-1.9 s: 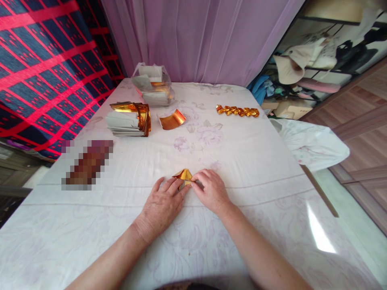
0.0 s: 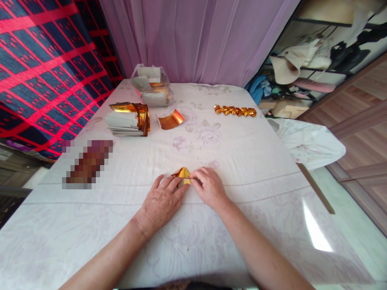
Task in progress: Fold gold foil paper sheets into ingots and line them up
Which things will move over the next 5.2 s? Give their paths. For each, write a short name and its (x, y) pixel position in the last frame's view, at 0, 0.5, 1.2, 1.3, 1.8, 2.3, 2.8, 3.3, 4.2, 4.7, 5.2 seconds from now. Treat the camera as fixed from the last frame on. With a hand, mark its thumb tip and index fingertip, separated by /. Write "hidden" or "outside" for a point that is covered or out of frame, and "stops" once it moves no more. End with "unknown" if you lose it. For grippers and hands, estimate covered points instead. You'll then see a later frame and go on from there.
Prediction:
left hand: (181, 196)/(188, 185) (178, 197)/(182, 191) (178, 198)/(185, 189) (175, 192)/(182, 185) (171, 186)/(175, 177) (175, 183)/(178, 178) (177, 185)/(178, 180) (176, 180)/(176, 179) (176, 179)/(173, 180) (175, 178)/(172, 180) (174, 177)/(179, 173)

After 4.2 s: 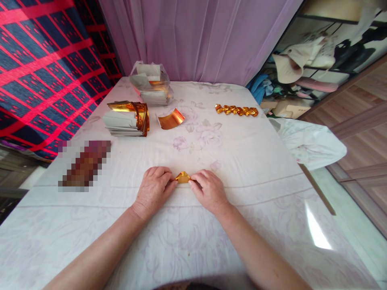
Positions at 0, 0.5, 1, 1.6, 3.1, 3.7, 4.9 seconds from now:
left hand: (176, 181)/(173, 182) (175, 179)/(172, 182) (174, 179)/(180, 174) (176, 179)/(180, 174) (175, 179)/(180, 174) (183, 179)/(178, 177) (171, 179)/(169, 177)
right hand: (191, 180)/(190, 183) (192, 178)/(190, 180) (192, 178)/(186, 177) (195, 174)/(190, 173) (191, 179)/(192, 180) (195, 179)/(191, 180) (177, 176)/(185, 180)

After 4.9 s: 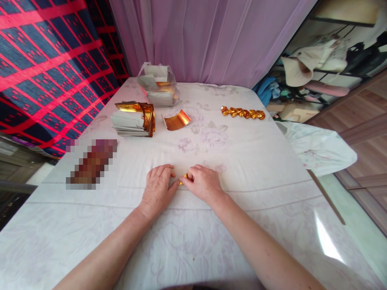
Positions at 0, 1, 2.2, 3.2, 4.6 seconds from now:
folded gold foil paper ingot: (184, 178) (188, 178) (188, 177) (191, 149) (187, 147)
left hand: (176, 180)/(174, 178) (177, 180)/(186, 175) (181, 180)/(183, 176) (184, 151)/(186, 148) (178, 149)/(182, 144)
right hand: (182, 177)/(190, 182) (194, 175)/(197, 177) (197, 180)/(194, 179) (200, 149)/(197, 149) (198, 151)/(193, 151)

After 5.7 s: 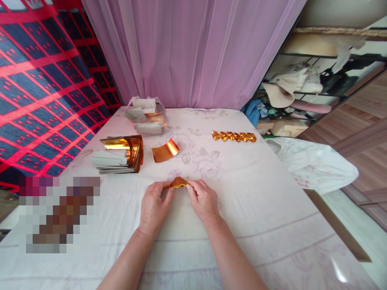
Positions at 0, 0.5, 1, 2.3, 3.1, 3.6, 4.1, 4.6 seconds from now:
folded gold foil paper ingot: (178, 183) (178, 185) (180, 189) (179, 190) (182, 192) stops
left hand: (170, 188)/(170, 186) (169, 189)/(171, 187) (170, 189)/(171, 191) (169, 189)/(171, 193) (172, 192)/(173, 199) stops
right hand: (190, 185)/(186, 184) (190, 185)/(187, 188) (191, 188)/(188, 193) (190, 188)/(188, 194) (192, 188)/(190, 196) stops

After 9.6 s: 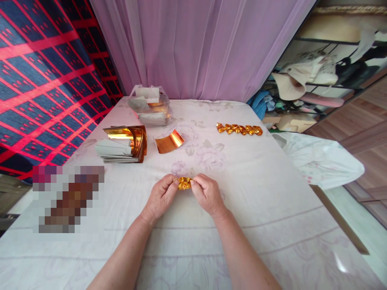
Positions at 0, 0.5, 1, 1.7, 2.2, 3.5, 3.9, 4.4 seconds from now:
left hand: (178, 181)/(177, 190) (176, 181)/(177, 183) (173, 182)/(178, 180) (172, 179)/(174, 177) (174, 181)/(179, 177) (173, 181)/(179, 174) (176, 182)/(182, 179) (176, 184)/(182, 181)
right hand: (194, 181)/(199, 193) (193, 180)/(193, 190) (194, 179)/(189, 177) (193, 181)/(192, 188) (192, 182)/(192, 190) (193, 182)/(192, 191) (193, 183)/(194, 193) (194, 183)/(195, 193)

